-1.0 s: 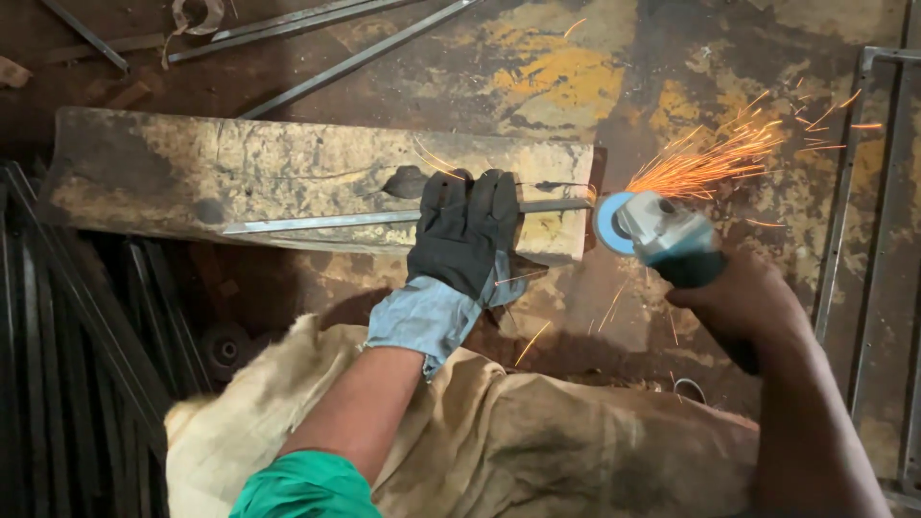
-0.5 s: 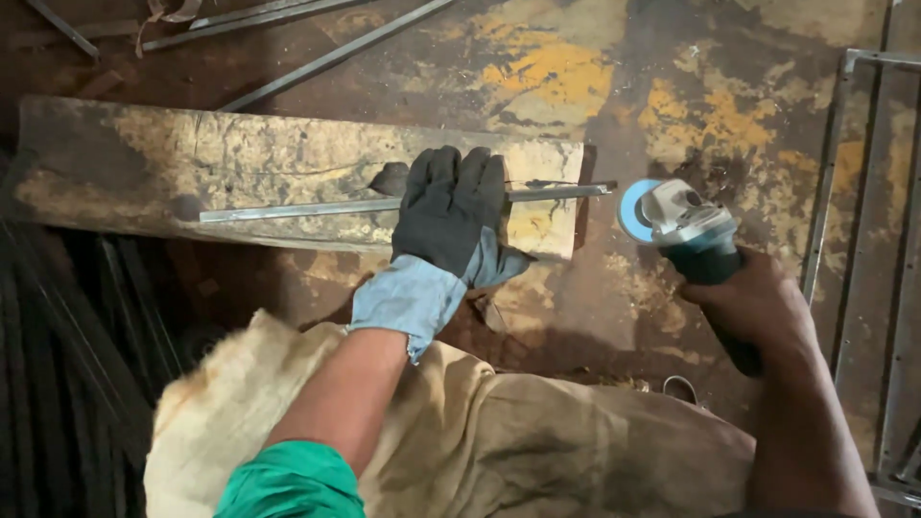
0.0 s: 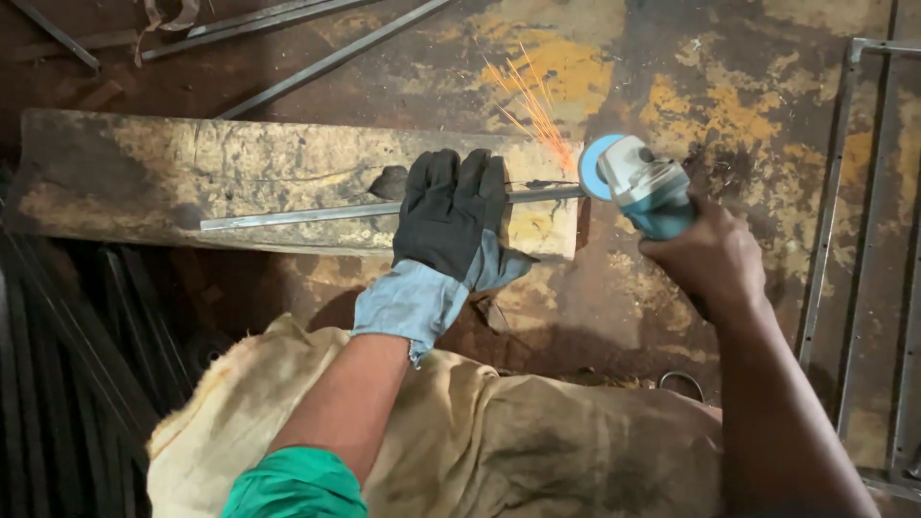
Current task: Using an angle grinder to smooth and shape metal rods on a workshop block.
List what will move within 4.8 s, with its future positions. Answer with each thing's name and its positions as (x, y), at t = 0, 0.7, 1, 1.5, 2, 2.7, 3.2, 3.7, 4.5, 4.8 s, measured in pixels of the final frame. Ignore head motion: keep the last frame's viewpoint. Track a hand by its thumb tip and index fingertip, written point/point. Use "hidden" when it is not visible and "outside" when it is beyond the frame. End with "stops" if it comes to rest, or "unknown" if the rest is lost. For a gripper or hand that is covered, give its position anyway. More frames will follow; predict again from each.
angle grinder with blue disc: (663, 213) (669, 211) (672, 214) (698, 231) (674, 272) (685, 247) (640, 256) (680, 247) (666, 214) (681, 225)
square metal rod: (406, 207) (403, 209) (404, 209) (409, 211) (401, 219) (410, 212) (407, 224) (419, 228) (416, 218) (416, 219)
left hand: (523, 260)/(496, 158) (522, 259)/(493, 162) (523, 261)/(495, 160) (523, 267)/(492, 164) (516, 277)/(486, 173) (523, 299)/(495, 184) (524, 305)/(504, 188) (522, 301)/(496, 184) (524, 304)/(501, 187) (524, 308)/(499, 195)
right hand: (645, 247)/(689, 198) (648, 244)/(682, 207) (653, 247)/(693, 202) (672, 260)/(701, 228) (673, 298)/(649, 278) (669, 260)/(668, 256) (631, 279)/(636, 273) (666, 282)/(695, 244) (654, 251)/(692, 222) (666, 257)/(702, 229)

